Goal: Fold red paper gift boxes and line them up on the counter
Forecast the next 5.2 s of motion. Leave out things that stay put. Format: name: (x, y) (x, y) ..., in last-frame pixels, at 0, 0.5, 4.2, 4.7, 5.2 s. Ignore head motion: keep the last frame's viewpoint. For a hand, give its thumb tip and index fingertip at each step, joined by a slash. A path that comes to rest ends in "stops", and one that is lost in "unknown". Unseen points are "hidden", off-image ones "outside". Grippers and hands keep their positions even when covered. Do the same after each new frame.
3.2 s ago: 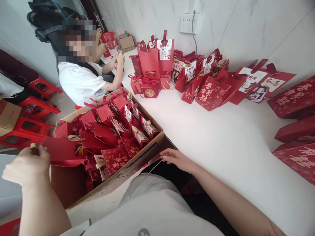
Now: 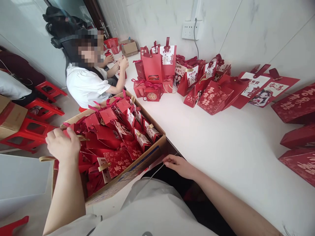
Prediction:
plain red gift box with oval window: hidden hidden (282, 141) (283, 142) (276, 147)
left hand: (72, 127)/(63, 130) (107, 130)/(102, 120) unknown
right hand: (166, 163)/(163, 163) (165, 162)/(163, 161) outside/(295, 137) (312, 138)/(295, 138) outside

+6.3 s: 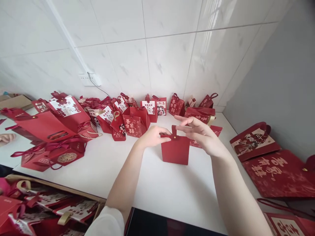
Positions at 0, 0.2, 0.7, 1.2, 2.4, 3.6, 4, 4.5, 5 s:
plain red gift box with oval window: (175, 149) (176, 145) (172, 144) (171, 145) (177, 155) (177, 158) (177, 157) (176, 151) (174, 134)
left hand: (172, 140)/(174, 138) (168, 135)/(168, 131) (169, 142)/(173, 133) (167, 133)/(168, 138) (175, 142)/(176, 143) (177, 144)/(176, 145) (177, 146)/(175, 145) (172, 141)/(169, 134) (165, 136)/(168, 136)
right hand: (187, 135)/(182, 129) (182, 129)/(180, 124) (176, 136)/(169, 136) (174, 133)/(176, 138) (180, 144)/(184, 145) (182, 146)/(183, 144) (180, 147)/(181, 146) (182, 143)/(184, 135) (184, 140)/(181, 142)

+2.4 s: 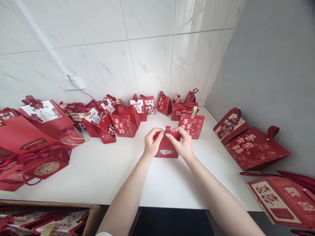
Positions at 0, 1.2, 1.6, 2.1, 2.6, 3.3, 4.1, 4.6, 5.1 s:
plain red gift box with oval window: (167, 145) (167, 147) (167, 147) (166, 142) (163, 128) (161, 132) (161, 127) stops
left hand: (164, 132)/(165, 134) (166, 134)/(165, 135) (166, 136)/(165, 135) (162, 133)/(158, 127) (155, 131)/(158, 131) (157, 143)/(157, 132) (150, 128)/(154, 127) (152, 129)/(157, 133) (153, 130)/(157, 133)
right hand: (169, 133)/(172, 134) (170, 135)/(172, 134) (169, 136)/(170, 136) (171, 133)/(172, 126) (173, 131)/(171, 135) (167, 134)/(166, 133) (167, 132)/(168, 136) (169, 134)/(168, 133) (171, 132)/(170, 135)

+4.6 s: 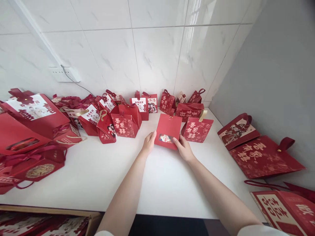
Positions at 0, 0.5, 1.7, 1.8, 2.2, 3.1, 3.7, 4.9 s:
plain red gift box with oval window: (168, 131) (168, 130) (170, 130) (166, 125) (169, 124) (178, 125) (173, 118) (168, 129)
left hand: (156, 131)/(160, 134) (157, 132)/(161, 134) (167, 143)/(162, 131) (168, 142)/(164, 132) (168, 141)/(163, 131) (167, 145)/(158, 132) (165, 137)/(164, 126) (164, 138)/(160, 127)
right hand: (175, 138)/(173, 136) (177, 136)/(175, 138) (180, 142)/(180, 127) (179, 142)/(179, 127) (175, 142)/(178, 128) (175, 147)/(178, 135) (178, 141)/(181, 128) (175, 141)/(175, 144)

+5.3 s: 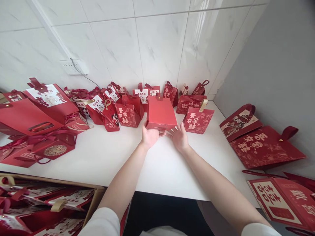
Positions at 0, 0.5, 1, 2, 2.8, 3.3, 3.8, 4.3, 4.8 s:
plain red gift box with oval window: (161, 113) (165, 124) (167, 117) (161, 119) (164, 123) (163, 123) (162, 123) (164, 122) (168, 118)
left hand: (147, 118)/(164, 122) (151, 120)/(160, 126) (158, 125)/(155, 113) (152, 119)/(156, 118) (155, 122)/(154, 122) (159, 128)/(159, 122) (160, 127)/(159, 123) (159, 126)/(156, 123) (165, 131)/(162, 124)
right hand: (183, 123)/(171, 121) (173, 124)/(167, 123) (182, 123)/(175, 125) (176, 126)/(171, 123) (170, 129)/(173, 132) (171, 128)/(168, 123) (171, 128)/(168, 123) (169, 131)/(174, 118) (170, 129)/(174, 119)

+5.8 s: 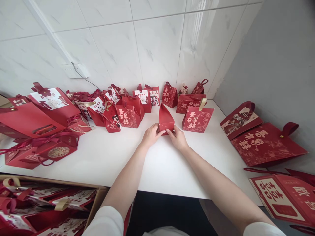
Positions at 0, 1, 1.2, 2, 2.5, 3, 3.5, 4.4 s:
plain red gift box with oval window: (166, 119) (161, 115) (163, 122) (159, 128) (163, 135) (167, 143) (159, 137) (144, 166)
left hand: (165, 131)/(162, 128) (160, 127)/(157, 117) (160, 130)/(158, 121) (145, 119)/(157, 117) (162, 125)/(162, 124) (169, 131)/(170, 131) (155, 120)/(153, 118) (125, 170)/(129, 179)
right hand: (168, 130)/(168, 128) (170, 131)/(177, 116) (169, 131)/(177, 116) (170, 131)/(167, 129) (168, 134)/(167, 124) (172, 134)/(168, 123) (167, 136)/(168, 135) (158, 147)/(155, 144)

